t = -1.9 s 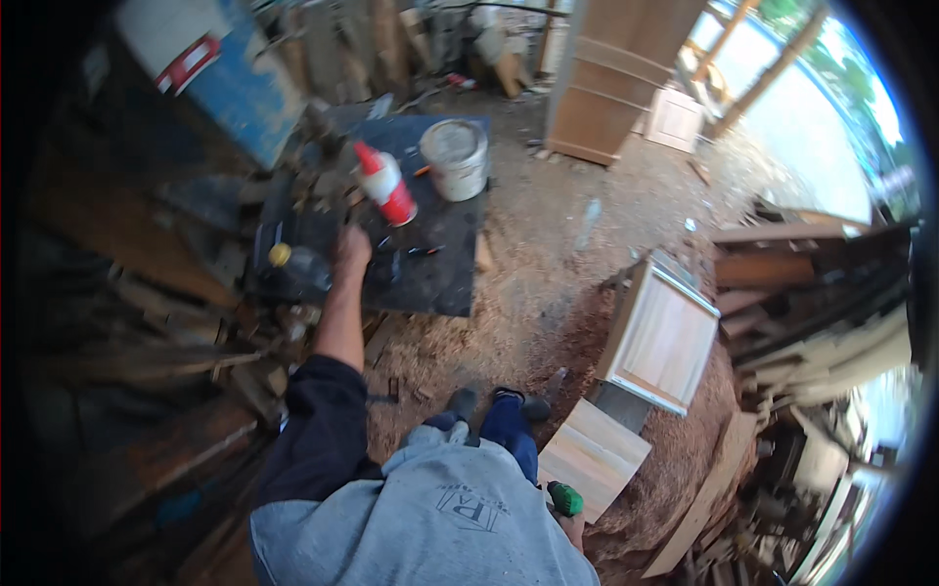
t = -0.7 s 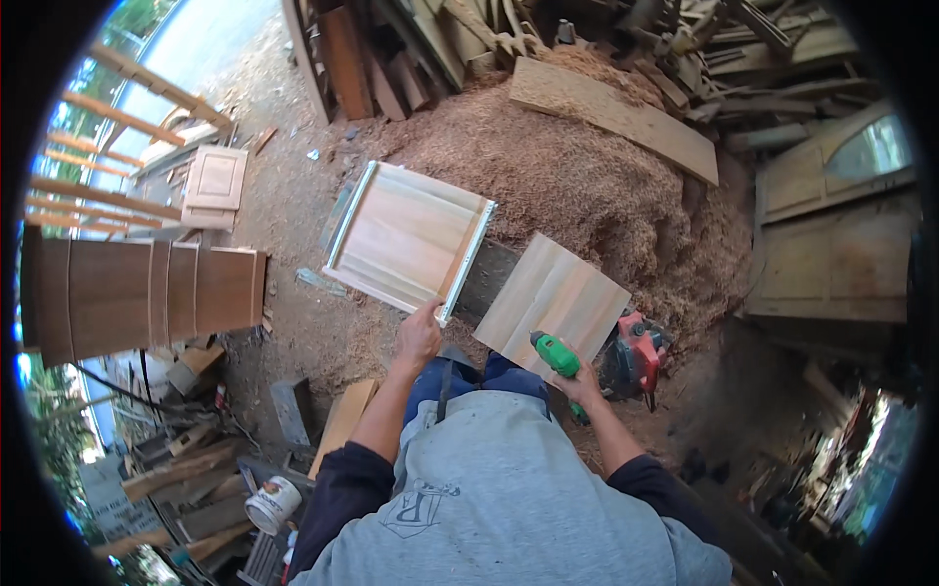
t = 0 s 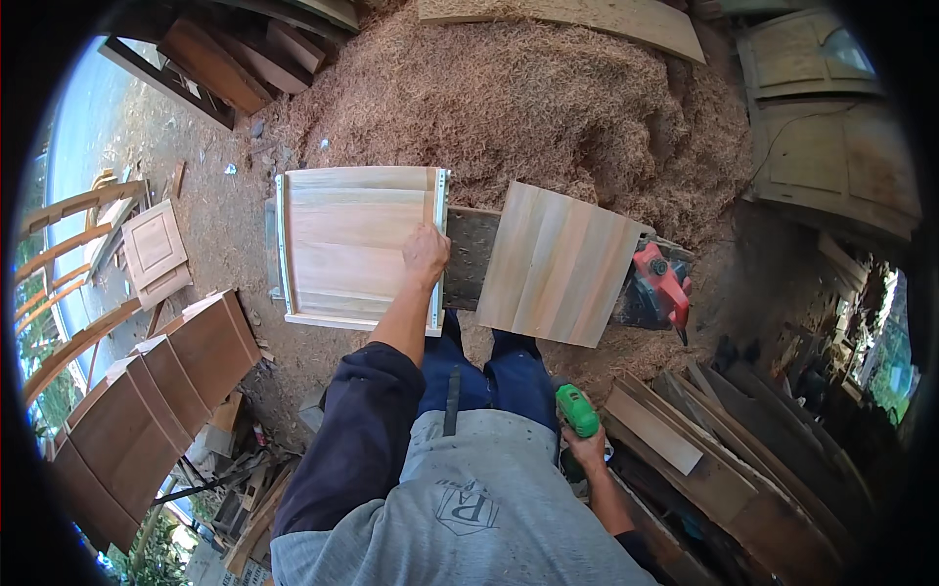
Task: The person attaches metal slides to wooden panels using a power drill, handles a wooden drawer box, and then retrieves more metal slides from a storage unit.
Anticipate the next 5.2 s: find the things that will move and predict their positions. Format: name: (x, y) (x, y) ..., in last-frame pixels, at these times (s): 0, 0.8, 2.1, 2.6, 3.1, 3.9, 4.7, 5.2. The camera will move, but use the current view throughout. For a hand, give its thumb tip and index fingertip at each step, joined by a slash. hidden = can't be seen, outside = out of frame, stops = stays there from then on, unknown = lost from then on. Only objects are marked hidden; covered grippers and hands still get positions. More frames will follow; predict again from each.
green cordless drill: (577, 412) (531, 376) (460, 326) (453, 313) (454, 316) (445, 303) (453, 304) (453, 302)
left hand: (438, 236)/(427, 236) (420, 286)/(420, 274) (448, 279)/(456, 273) (447, 275)/(452, 266) stops
right hand: (563, 429)/(578, 398) (532, 391)/(540, 346) (474, 340)/(459, 293) (466, 329)/(447, 280) (461, 331)/(449, 283) (456, 321)/(438, 272) (468, 320)/(447, 273) (469, 314)/(445, 272)

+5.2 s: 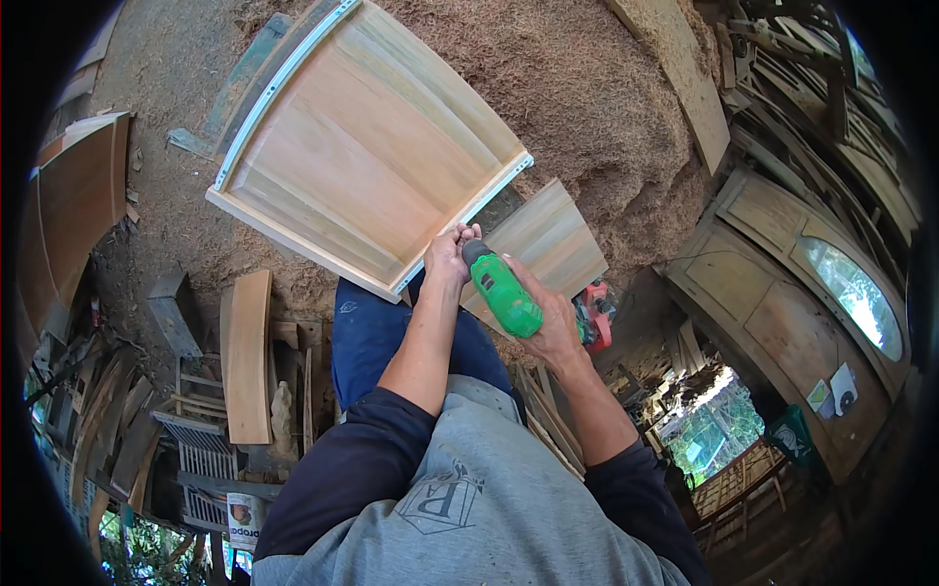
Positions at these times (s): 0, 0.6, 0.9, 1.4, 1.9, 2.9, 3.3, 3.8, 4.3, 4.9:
left hand: (455, 228)/(459, 226) (457, 228)/(459, 227) (458, 230)/(458, 228) (456, 229)/(459, 227) (453, 227)/(462, 227) (454, 241)/(444, 241) stops
right hand: (515, 312)/(513, 258) (515, 307)/(512, 254) (509, 304)/(511, 254) (512, 309)/(503, 250) (509, 310)/(499, 255) (508, 307)/(497, 250) (509, 306)/(495, 251) (509, 298)/(488, 250) (508, 292)/(486, 251) (513, 285)/(481, 243)

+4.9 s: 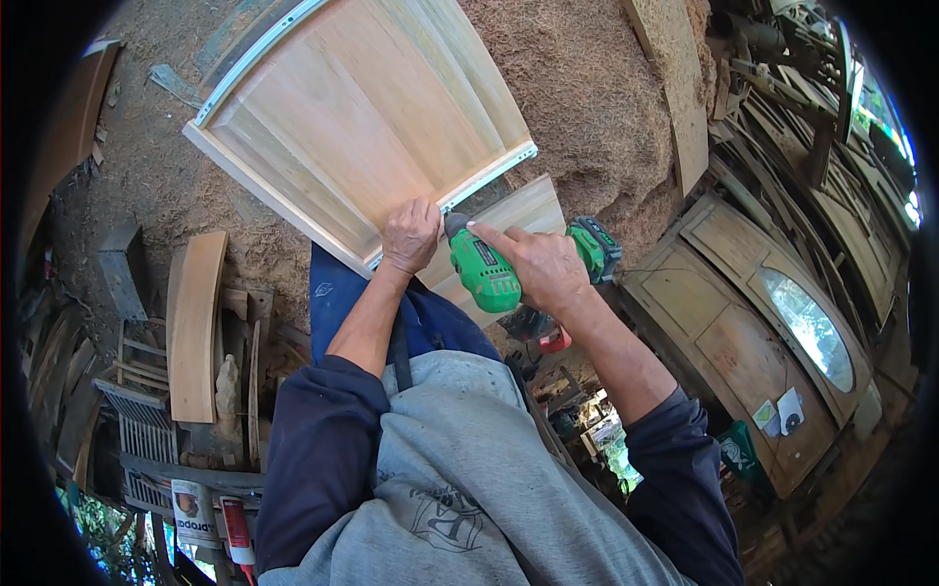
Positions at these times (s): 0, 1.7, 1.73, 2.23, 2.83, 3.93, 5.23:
green cordless drill: (484, 268) (481, 350) (476, 346) (461, 346) (443, 347) (532, 380) (527, 328)
left hand: (438, 221)/(430, 220) (359, 319)/(348, 305) (347, 337)/(334, 324) (296, 514)/(292, 512) (244, 478)/(246, 479) (459, 289)/(458, 279) (474, 196)/(483, 200)
right hand: (505, 273)/(480, 225) (494, 366)/(485, 333) (491, 360)/(480, 328) (501, 299)/(484, 281) (452, 358)/(442, 341) (516, 390)/(549, 370) (520, 339)/(560, 303)

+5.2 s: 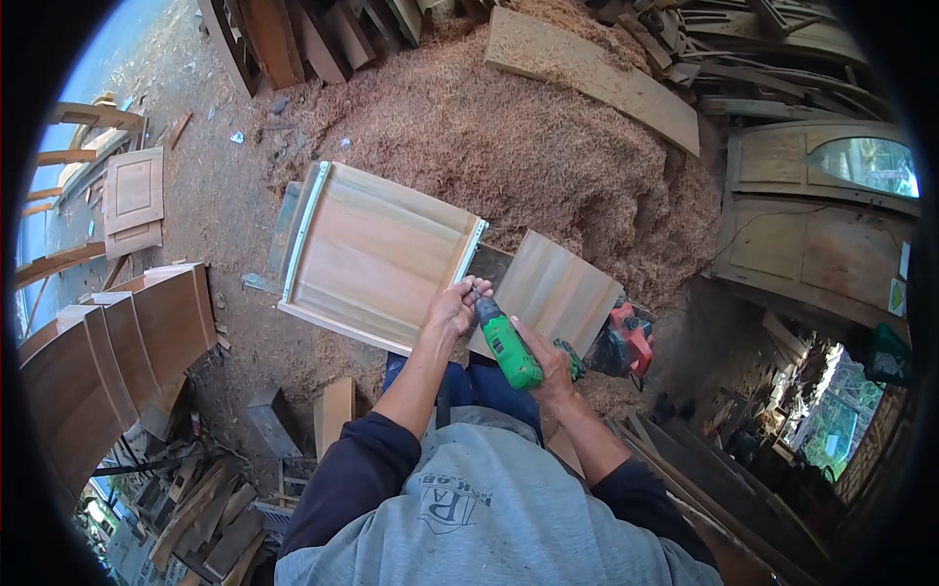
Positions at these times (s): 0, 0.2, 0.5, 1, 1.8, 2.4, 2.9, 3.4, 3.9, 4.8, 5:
green cordless drill: (508, 349) (515, 310) (514, 275) (508, 264) (502, 244) (501, 242) (495, 241) (496, 242) stops
left hand: (464, 280)/(473, 279) (474, 255)/(482, 254) (477, 242)/(489, 240) (477, 244)/(491, 241) (480, 239)/(491, 235) (484, 239)/(492, 236) (483, 240)/(492, 238) (482, 239)/(492, 237) (483, 232)/(492, 234) (491, 227)/(497, 230) (492, 229)/(498, 229)
right hand: (514, 360)/(518, 319) (525, 327)/(523, 283) (521, 298)/(521, 252) (518, 288)/(516, 242) (521, 268)/(509, 225) (526, 266)/(503, 224) (517, 265)/(494, 220) (519, 262)/(496, 225) (518, 262)/(491, 227) (525, 252)/(492, 224) (524, 252)/(490, 224)

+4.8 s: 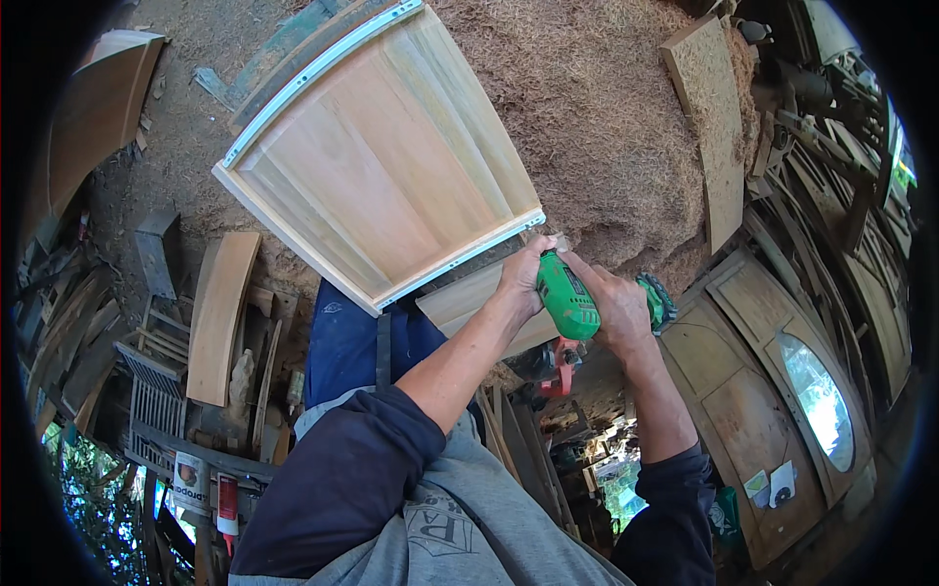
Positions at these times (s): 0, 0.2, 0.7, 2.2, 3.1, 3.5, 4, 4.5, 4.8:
green cordless drill: (565, 294) (566, 294) (564, 297) (514, 313) (489, 301) (505, 303) (507, 313) stops
wooden drawer box with metal slides: (379, 158) (379, 158) (379, 158) (397, 171) (407, 174) (420, 178) (414, 174) (376, 195) (374, 207)
left hand: (554, 237)/(555, 241) (553, 238)/(557, 241) (551, 239)/(555, 244) (489, 181)/(505, 149) (486, 151)/(489, 134) (479, 36)/outside (325, 73)/(308, 61) (197, 181)/(206, 149) (216, 209)/(224, 186)
right hand: (577, 306)/(570, 252) (576, 304)/(568, 251) (580, 297)/(566, 252) (546, 349)/(548, 314) (489, 329)/(523, 307) (485, 300)/(517, 285) (448, 267)/(470, 246) (474, 290)/(499, 278) (465, 300)/(485, 287)

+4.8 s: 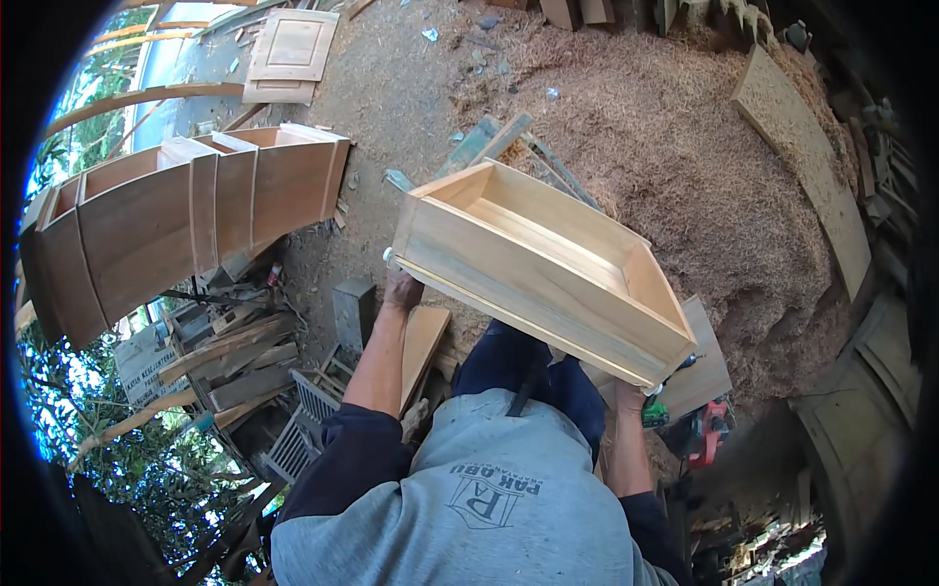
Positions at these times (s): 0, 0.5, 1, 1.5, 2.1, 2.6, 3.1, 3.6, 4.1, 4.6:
wooden drawer box with metal slides: (540, 274) (513, 293) (514, 294) (539, 295) (629, 421) (637, 430) (588, 362) (571, 272) (568, 262) (579, 297)
left hand: (424, 267)/(431, 252) (385, 240)/(413, 252) (431, 242)/(442, 242) (425, 276)/(441, 237) (474, 348)/(484, 313) (486, 362)/(487, 319) (484, 298)/(492, 263) (496, 211)/(513, 176) (488, 197)/(493, 166) (558, 340)/(575, 311)
right hand: (617, 361)/(633, 348) (646, 341)/(626, 332) (593, 351)/(594, 340) (622, 365)/(627, 338) (700, 474)/(725, 431) (696, 457)/(725, 415) (640, 393)/(662, 359) (605, 333)/(634, 313) (585, 351)/(615, 325) (590, 488)/(600, 479)

